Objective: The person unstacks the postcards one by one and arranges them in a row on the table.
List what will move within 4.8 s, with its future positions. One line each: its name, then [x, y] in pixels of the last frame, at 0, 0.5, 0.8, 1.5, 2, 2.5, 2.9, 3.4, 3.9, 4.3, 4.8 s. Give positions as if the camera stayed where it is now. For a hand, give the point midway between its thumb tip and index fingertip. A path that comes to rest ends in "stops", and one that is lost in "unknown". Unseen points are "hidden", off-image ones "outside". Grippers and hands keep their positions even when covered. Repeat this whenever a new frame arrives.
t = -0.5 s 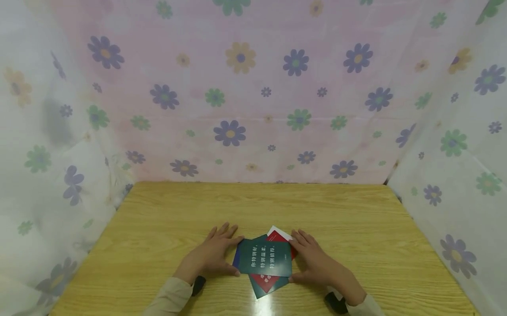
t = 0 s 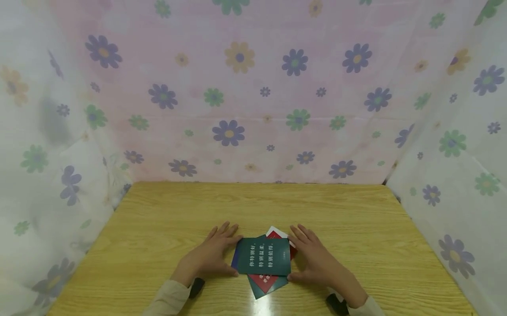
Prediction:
dark green postcard with three text lines: [264, 256] [264, 250] [265, 248] [269, 237] [269, 224] [267, 213] [267, 205] [267, 200] stops
left hand: [236, 254] [235, 248] [237, 246] [240, 236] unknown
right hand: [281, 256] [282, 251] [285, 248] [287, 237] [286, 224] [284, 214] [282, 206] [281, 199] stops

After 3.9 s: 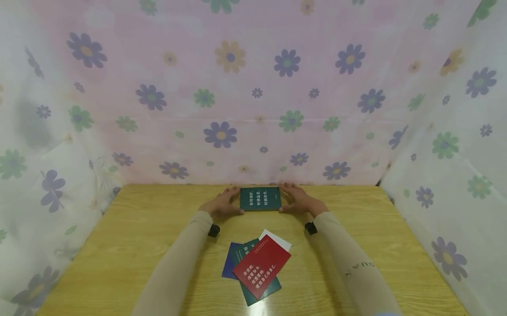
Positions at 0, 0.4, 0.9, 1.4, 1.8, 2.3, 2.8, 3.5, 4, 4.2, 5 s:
red postcard: [262, 265] [262, 265] [262, 265] [262, 265] [262, 265] [262, 265] [257, 279] [250, 282] [248, 278] [250, 277] [251, 274]
left hand: [237, 199] [237, 200] [238, 200] [237, 199] [240, 201] [240, 222] [242, 274] [232, 278] [224, 270] stops

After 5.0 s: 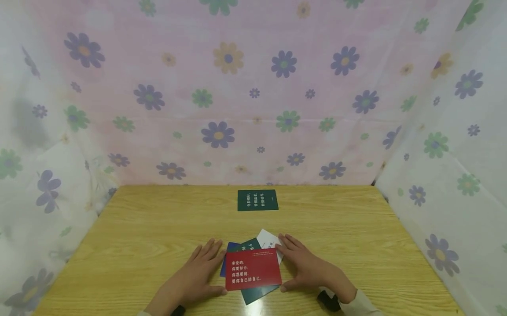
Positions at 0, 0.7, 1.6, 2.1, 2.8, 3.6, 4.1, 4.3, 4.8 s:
red postcard: [253, 269] [251, 269] [251, 269] [251, 268] [258, 259] [271, 250] [283, 239] [287, 236] [291, 230]
left hand: [224, 270] [224, 270] [223, 269] [223, 266] [228, 259] [241, 251] [254, 238] [258, 236] [263, 229]
right hand: [271, 266] [270, 266] [269, 264] [271, 265] [277, 257] [289, 249] [301, 241] [304, 239] [310, 232]

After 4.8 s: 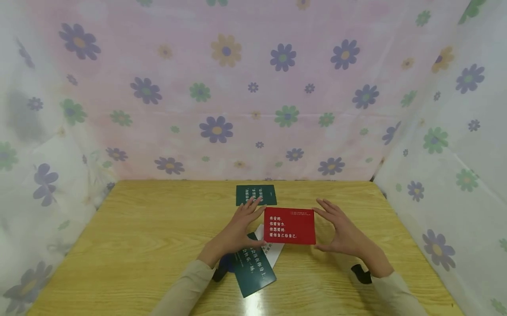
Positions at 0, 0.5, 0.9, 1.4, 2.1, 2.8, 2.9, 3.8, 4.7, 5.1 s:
red postcard: [289, 226] [292, 217] [294, 210] [296, 202] [296, 196] stops
left hand: [261, 224] [264, 216] [269, 208] [273, 199] [273, 195] [273, 196] [273, 196] [274, 196] [253, 222] [244, 245]
right hand: [308, 228] [308, 218] [310, 210] [310, 201] [308, 196] [308, 197] [307, 197] [308, 197] [288, 232] [266, 271]

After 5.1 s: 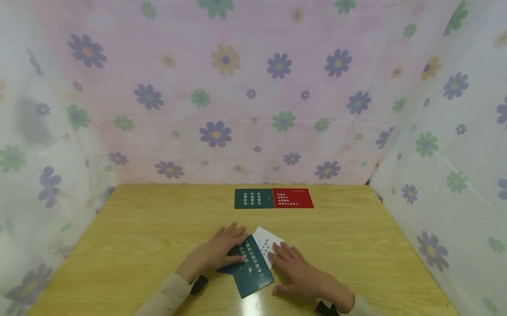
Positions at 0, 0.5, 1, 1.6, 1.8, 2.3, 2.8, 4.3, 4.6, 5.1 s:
dark green postcard with two text lines: [249, 264] [245, 270] [249, 273] [249, 272] [249, 273] [249, 272] [247, 268] [223, 256] [221, 248] [222, 227]
left hand: [242, 247] [233, 268] [232, 283] [221, 269] [221, 271] [221, 270] [219, 265] [194, 258] [193, 249] [195, 227]
right hand: [264, 272] [253, 294] [257, 282] [269, 276] [268, 276] [268, 275] [266, 269] [244, 255] [241, 247] [240, 228]

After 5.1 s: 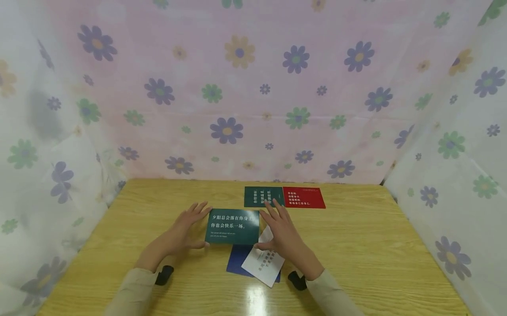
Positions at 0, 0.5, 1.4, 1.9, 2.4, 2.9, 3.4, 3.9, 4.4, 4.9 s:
dark green postcard with two text lines: [232, 226] [231, 215] [223, 203] [224, 198] stops
white postcard: [265, 257] [265, 257] [265, 257] [265, 257] [265, 257] [265, 257] [265, 257] [265, 257] [265, 257] [270, 267]
left hand: [205, 225] [206, 213] [200, 203] [201, 198] [201, 196] [201, 196] [202, 197] [206, 201] [226, 222] [252, 265]
right hand: [251, 228] [248, 216] [238, 202] [238, 197] [238, 196] [237, 197] [238, 197] [237, 199] [252, 221] [260, 249]

